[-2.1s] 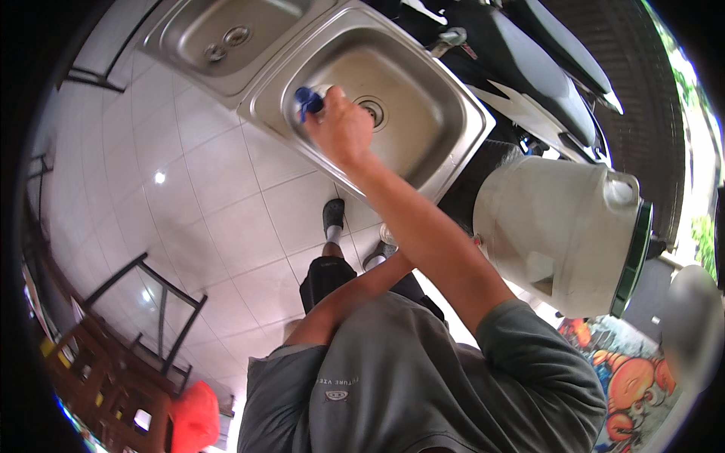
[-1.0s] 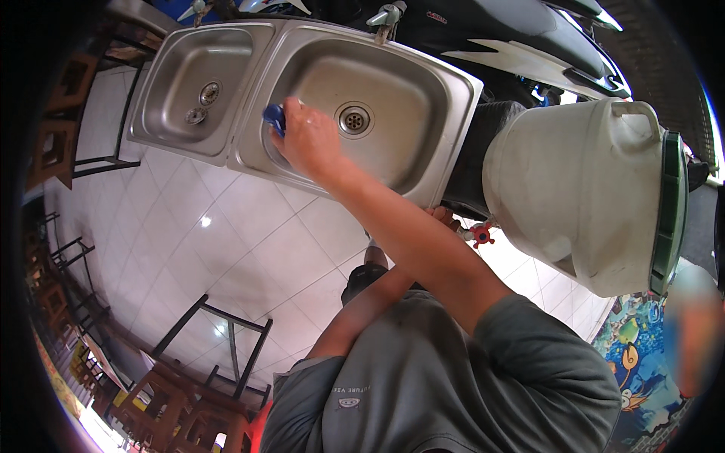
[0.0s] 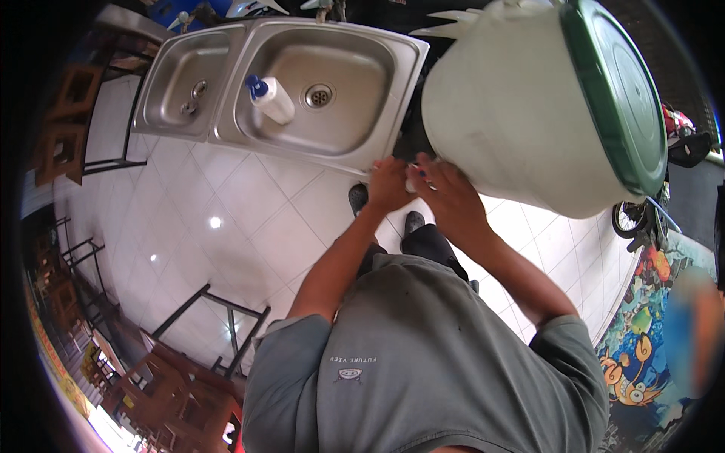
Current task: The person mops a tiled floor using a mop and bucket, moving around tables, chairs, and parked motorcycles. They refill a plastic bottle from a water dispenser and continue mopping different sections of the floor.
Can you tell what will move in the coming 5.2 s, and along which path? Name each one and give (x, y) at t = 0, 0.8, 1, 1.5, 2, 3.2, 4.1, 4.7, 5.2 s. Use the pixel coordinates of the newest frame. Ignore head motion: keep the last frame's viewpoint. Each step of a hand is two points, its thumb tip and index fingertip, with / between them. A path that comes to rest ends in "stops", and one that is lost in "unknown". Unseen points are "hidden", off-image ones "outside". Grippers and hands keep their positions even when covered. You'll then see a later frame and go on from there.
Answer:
clear plastic bottle: (408, 187) (406, 182) (405, 179) (407, 178) (404, 190) (527, 278) (616, 297) (630, 261) (693, 146)
left hand: (418, 184)/(412, 175) (420, 176)/(408, 156) (419, 175)/(408, 153) (418, 172)/(406, 156) (423, 172)/(410, 152) (542, 277)/(537, 268) (524, 134)/(522, 123) (597, 114)/(591, 105) (701, 129)/(699, 122)
right hand: (433, 191)/(422, 171) (417, 176)/(408, 167) (410, 172)/(409, 164) (408, 159)/(412, 154) (422, 165)/(424, 160) (511, 307)/(530, 287) (616, 292)/(622, 299) (630, 253)/(634, 264) (687, 140)/(694, 146)

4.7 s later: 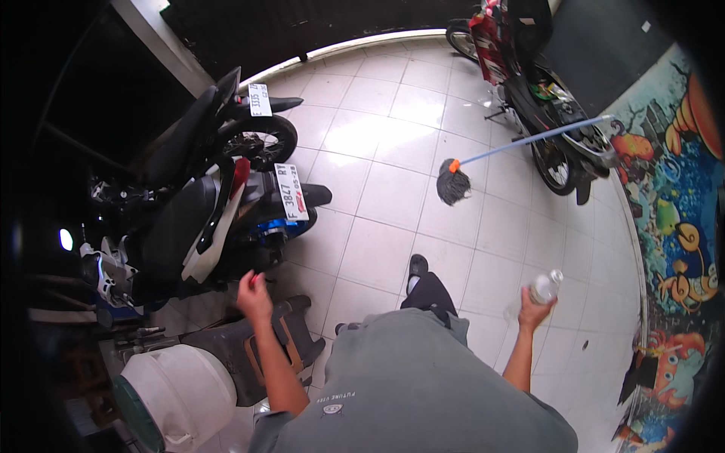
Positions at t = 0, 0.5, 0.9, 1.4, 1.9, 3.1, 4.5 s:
clear plastic bottle: (537, 294) (467, 22) (389, 7) outside outside (176, 31) (202, 63)
red bottle cap: (257, 277) outside outside outside outside (162, 27) (188, 72)
left hand: (261, 274)/(253, 272) outside outside outside outside (165, 21)/(168, 25) (296, 90)/(301, 91)
right hand: (527, 288)/(549, 288) (445, 35)/(471, 19) (382, 21)/(397, 9) outside outside (191, 35)/(176, 44) (209, 60)/(203, 62)

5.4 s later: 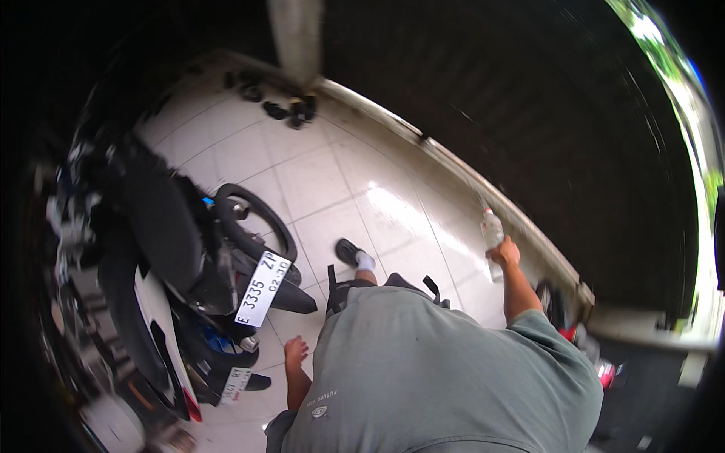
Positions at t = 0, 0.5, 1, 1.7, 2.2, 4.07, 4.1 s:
clear plastic bottle: (493, 239) (475, 406) (401, 424) outside outside outside outside
red bottle cap: (488, 211) (496, 394) (417, 404) (398, 448) outside outside outside
left hand: (301, 334)/(300, 337) (297, 317)/(294, 315) (251, 366)/(251, 369) (277, 419)/(276, 412) outside outside outside
right hand: (488, 258)/(503, 246) (465, 407)/(475, 411) (392, 433)/(410, 430) outside outside outside outside

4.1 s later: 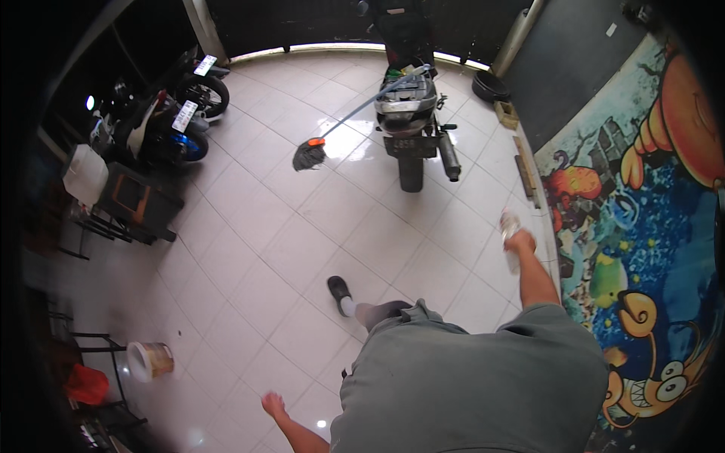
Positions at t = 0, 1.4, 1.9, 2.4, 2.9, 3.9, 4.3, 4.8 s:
clear plastic bottle: (511, 238) (608, 186) (627, 148) (602, 192) (620, 170) (264, 269) (278, 340) (325, 363)
red bottle cap: (505, 213) (596, 165) (594, 167) (592, 169) (629, 143) (201, 275) (231, 350) (303, 382)
left hand: (272, 391)/(271, 392) (448, 392)/(441, 396) (449, 403)/(442, 407) (440, 400)/(433, 403) (433, 385)/(425, 386) (425, 412)/(425, 413) (297, 329)/(271, 339) (322, 349)/(316, 373)
right hand: (509, 248)/(519, 241) (609, 196)/(611, 186) (616, 161)/(617, 157) (606, 202)/(608, 188) (611, 171)/(620, 169) (296, 274)/(277, 245) (306, 340)/(280, 309) (411, 96)/(412, 82)

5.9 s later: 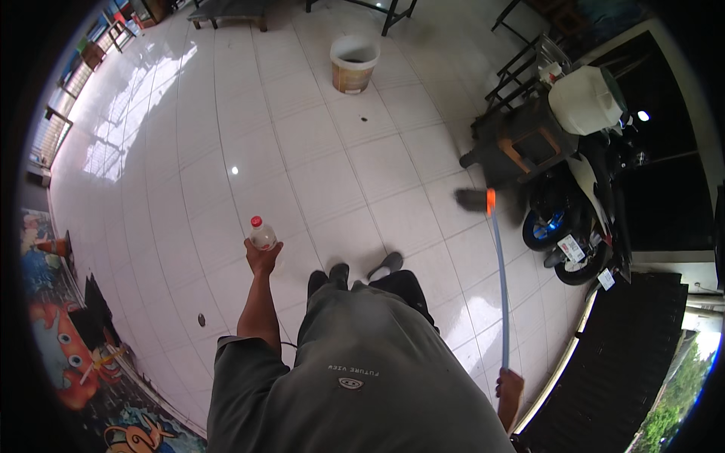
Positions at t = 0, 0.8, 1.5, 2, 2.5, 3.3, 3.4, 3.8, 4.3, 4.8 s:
clear plastic bottle: (263, 237) (322, 255) (299, 68) (399, 111) (388, 78) (432, 73) (431, 70) (421, 71) (376, 52) (289, 35)
red bottle cap: (256, 221) (303, 250) (282, 68) (380, 112) (377, 79) (422, 71) (422, 68) (410, 69) (365, 51) (279, 36)
mop with blue handle: (503, 277) (457, 67) (425, 55) (408, 53) (403, 43) (404, 68) (405, 64) (401, 56) (362, 46) (299, 38)
white plastic bucket: (355, 63) (355, 63) (355, 63) (355, 63) (355, 63) (348, 72) (347, 71) (343, 69) (308, 67) (258, 65)
left hand: (280, 244)/(256, 240) (338, 245)/(317, 264) (313, 62)/(293, 70) (402, 101)/(394, 119) (394, 71)/(384, 84) (440, 69)/(429, 77) (440, 66)/(429, 75) (428, 66)/(418, 75) (386, 48)/(372, 56) (300, 31)/(284, 39)
right hand: (503, 368)/(499, 374) (497, 62)/(499, 60) (485, 23)/(491, 25) (454, 16)/(460, 20) (446, 11)/(453, 14) (456, 46)/(463, 51) (452, 45)/(459, 49) (443, 35)/(448, 39) (399, 23)/(405, 25) (321, 9)/(328, 9)

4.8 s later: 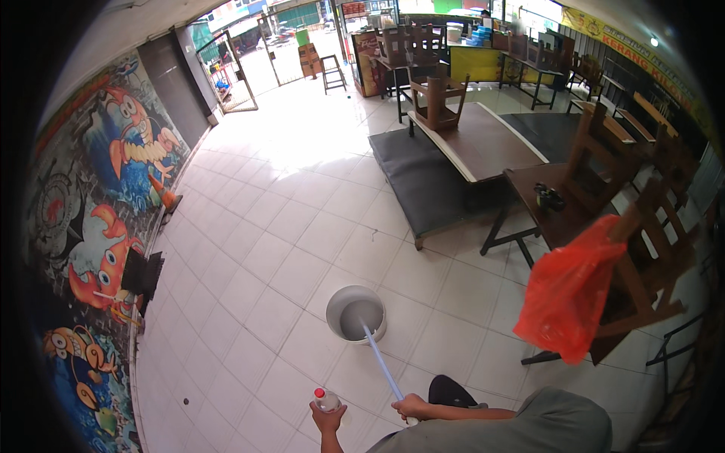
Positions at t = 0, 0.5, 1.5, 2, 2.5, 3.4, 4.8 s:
clear plastic bottle: (328, 403) (276, 340) (235, 184) (234, 165) (236, 124) (250, 101) (270, 68)
red bottle cap: (319, 393) (264, 334) (230, 182) (231, 165) (234, 123) (250, 100) (269, 68)
mop with blue handle: (383, 365) (321, 249) (270, 146) (265, 124) (263, 107) (269, 89) (286, 70)
white plastic bucket: (356, 315) (321, 250) (286, 171) (279, 148) (278, 129) (285, 107) (300, 86)
left hand: (345, 406)/(319, 402) (291, 333)/(269, 336) (242, 182)/(231, 186) (241, 163)/(232, 168) (241, 123)/(234, 125) (252, 101)/(249, 101) (272, 68)/(270, 68)
right hand: (391, 405)/(399, 411) (321, 280)/(328, 287) (264, 156)/(266, 159) (259, 130)/(259, 131) (256, 112)/(257, 112) (262, 92)/(262, 93) (283, 72)/(284, 73)

